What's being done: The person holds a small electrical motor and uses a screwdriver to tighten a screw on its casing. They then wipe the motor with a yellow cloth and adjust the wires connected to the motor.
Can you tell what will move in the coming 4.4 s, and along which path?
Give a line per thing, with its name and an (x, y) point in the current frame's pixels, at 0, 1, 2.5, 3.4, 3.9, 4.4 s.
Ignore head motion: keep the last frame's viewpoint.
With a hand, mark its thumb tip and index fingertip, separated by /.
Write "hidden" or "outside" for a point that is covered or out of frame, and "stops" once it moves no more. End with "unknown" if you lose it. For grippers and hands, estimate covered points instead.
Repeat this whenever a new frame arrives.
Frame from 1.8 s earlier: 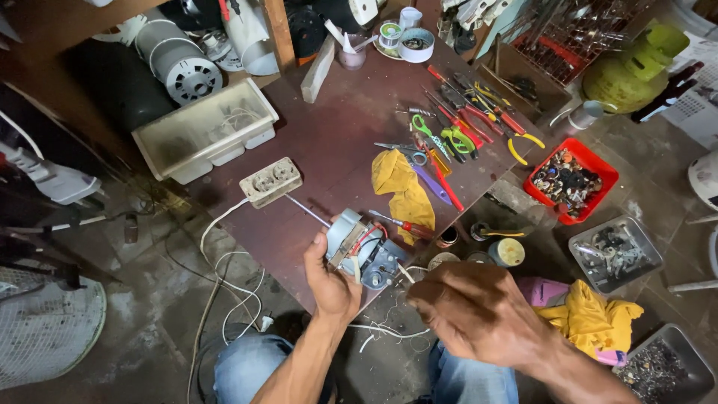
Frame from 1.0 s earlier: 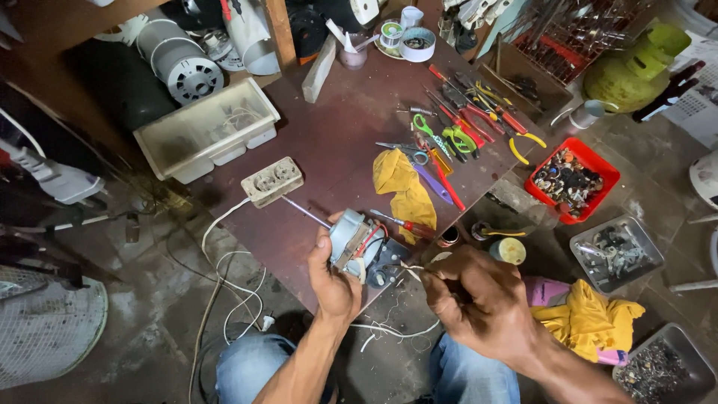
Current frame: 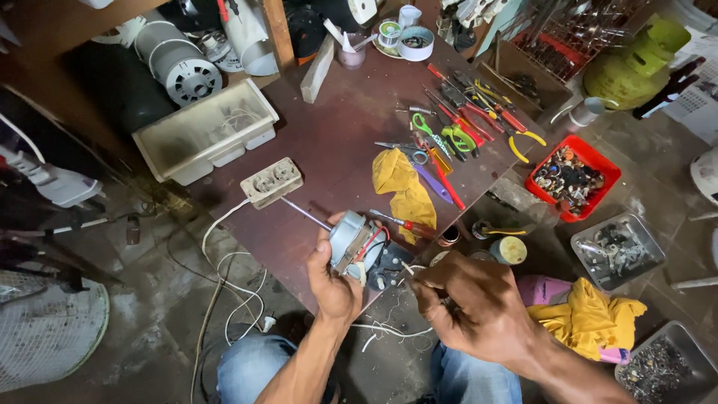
small grey electric motor with wires: (363, 249) (366, 248) (346, 232) (368, 287) (371, 284) (374, 284)
left hand: (325, 244)/(347, 217) (329, 241)/(348, 218) (309, 226)/(337, 214) (364, 237)/(379, 255) (369, 239)/(377, 255) (372, 239)/(382, 258)
right hand: (421, 289)/(420, 286) (422, 289)/(427, 285) (471, 231)/(470, 227) (388, 200)/(375, 189) (373, 195)/(368, 192) (383, 193)/(366, 187)

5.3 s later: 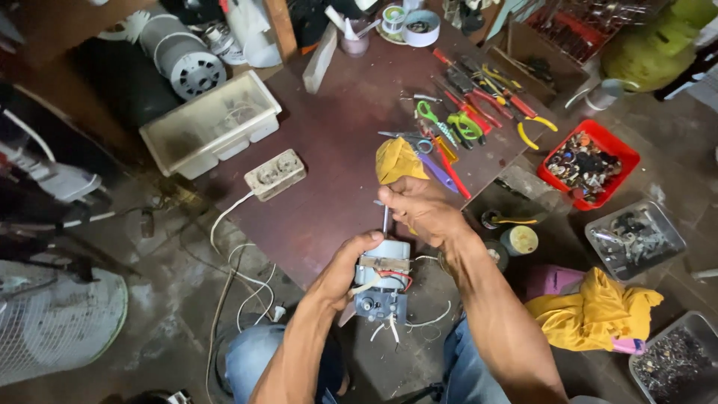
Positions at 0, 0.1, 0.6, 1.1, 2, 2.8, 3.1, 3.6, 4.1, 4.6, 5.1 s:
small grey electric motor with wires: (383, 279) (381, 279) (353, 245) (326, 231) (314, 223) (323, 229) (321, 226) (324, 229) (318, 224) (315, 225) (284, 236)
small yellow cloth: (399, 164) (399, 164) (399, 175) (380, 139) (349, 233) (359, 249) (366, 235) (363, 244) (376, 243) (404, 198) (421, 187)
left hand: (380, 237)/(389, 252) (379, 236)/(389, 253) (336, 211)/(356, 225) (296, 200)/(318, 207) (285, 200)/(304, 201) (293, 208)/(310, 209) (288, 204)/(309, 206) (291, 203)/(308, 208) (279, 203)/(298, 204) (273, 210)/(297, 201) (237, 211)/(308, 193)
right hand: (381, 191)/(380, 193) (382, 185)/(379, 192) (387, 159)/(398, 160) (391, 79)/(390, 78) (347, 263)/(334, 241) (348, 267)/(340, 259) (367, 260)/(356, 253) (353, 267)/(349, 263) (371, 246)/(368, 233) (411, 176)/(415, 165) (368, 259)/(366, 226)

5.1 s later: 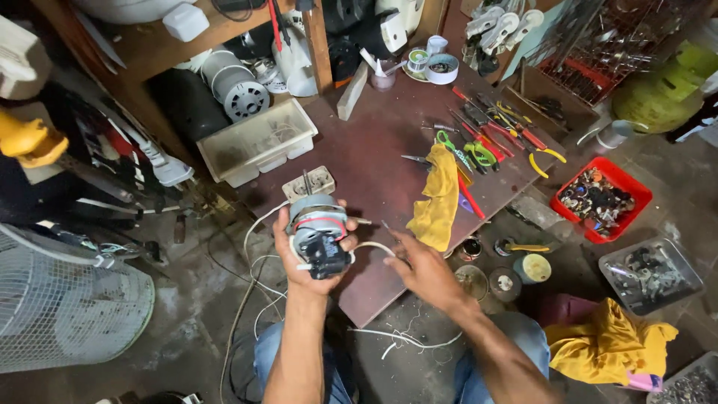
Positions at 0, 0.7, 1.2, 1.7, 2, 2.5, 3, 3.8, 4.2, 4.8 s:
small grey electric motor with wires: (319, 235) (334, 274) (390, 338) outside outside (422, 329) (416, 367) (392, 383) (418, 375) (419, 378)
left hand: (282, 210)/(341, 199) (290, 254)/(363, 230) (366, 302)/(422, 310) (423, 297)/(475, 331) (391, 288)/(446, 317) (338, 283)/(417, 326) (436, 395)/(417, 338) (338, 368)/(399, 351) (378, 363)/(418, 341) (388, 356)/(425, 346)
right hand: (389, 263)/(388, 234) (463, 276)/(453, 266) (534, 385)/(494, 351) outside/(464, 403) outside/(439, 382) (454, 329)/(458, 308) (449, 374)/(459, 366) (441, 383)/(423, 373) (447, 349)/(430, 352) (458, 356)/(439, 352)

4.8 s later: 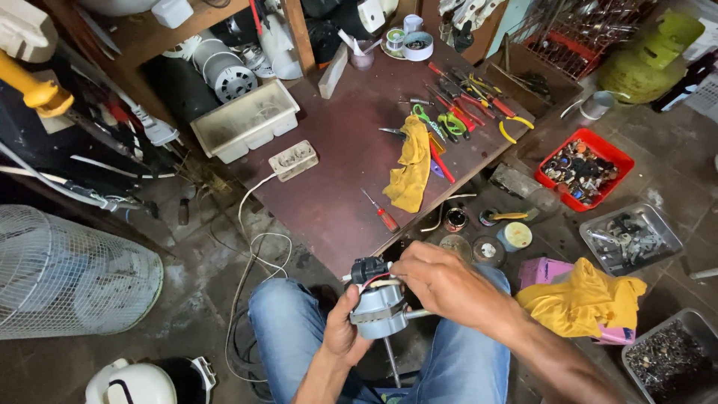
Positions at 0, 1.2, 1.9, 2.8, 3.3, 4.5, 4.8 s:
small grey electric motor with wires: (377, 300) (375, 292) (373, 286) (375, 283) (377, 284) (383, 286) (386, 285)
left hand: (354, 286)/(389, 281) (361, 270)/(381, 273) (363, 268)/(375, 270) (356, 262)/(380, 264) (360, 263)/(377, 263) (371, 264)/(387, 263) (373, 261)/(387, 265)
right hand: (404, 274)/(389, 273) (401, 270)/(391, 274) (407, 260)/(404, 262) (399, 251)/(390, 241) (390, 258)/(385, 258) (401, 270)/(398, 259) (403, 265)/(417, 247)

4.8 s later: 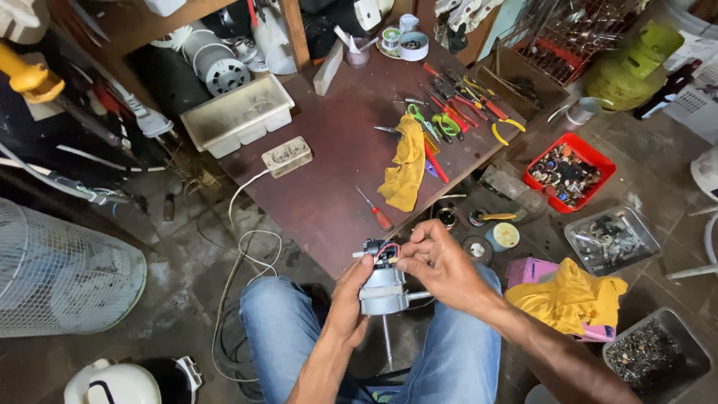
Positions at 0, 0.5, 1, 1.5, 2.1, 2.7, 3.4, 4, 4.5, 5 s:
small grey electric motor with wires: (383, 282) (382, 282) (370, 273) (376, 280) (361, 280) (370, 286) (378, 297) (385, 301) (386, 307) (391, 311)
left hand: (369, 258)/(383, 262) (358, 255)/(386, 257) (359, 262)/(370, 253) (351, 304)/(379, 276) (388, 315)/(346, 255) (398, 325)/(357, 261) (406, 332)/(361, 268) (414, 333)/(373, 275) (394, 325)/(373, 282) (396, 330)/(380, 286)
right hand: (400, 262)/(414, 244) (397, 259)/(402, 252) (413, 258)/(407, 259) (407, 257)/(403, 280) (411, 292)/(409, 292) (415, 295)/(399, 297) (408, 301)/(415, 297) (408, 305)/(407, 303) (420, 310)/(411, 302) (412, 319)/(411, 288)

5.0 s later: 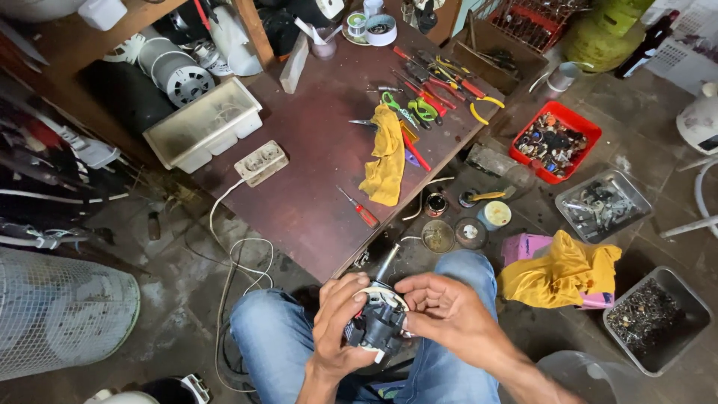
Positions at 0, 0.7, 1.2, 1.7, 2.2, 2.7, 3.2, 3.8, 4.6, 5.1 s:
small grey electric motor with wires: (377, 319) (381, 316) (369, 304) (360, 295) (352, 300) (370, 318) (365, 323) (381, 323) (384, 319) (383, 313)
left hand: (382, 340)/(362, 296) (386, 334)/(365, 296) (399, 329)/(351, 280) (387, 312)/(351, 273) (374, 318)/(340, 276) (380, 351)/(351, 304) (404, 331)/(343, 308) (378, 336)/(360, 312) (387, 327)/(369, 308) (386, 337)/(365, 299)
right hand: (401, 323)/(397, 290) (408, 308)/(400, 305) (394, 280)/(392, 284) (389, 272)/(381, 266) (393, 280)/(396, 276) (392, 290)/(383, 277) (393, 286)/(402, 271) (411, 307)/(395, 306) (407, 305)/(397, 298) (405, 301)/(405, 287)

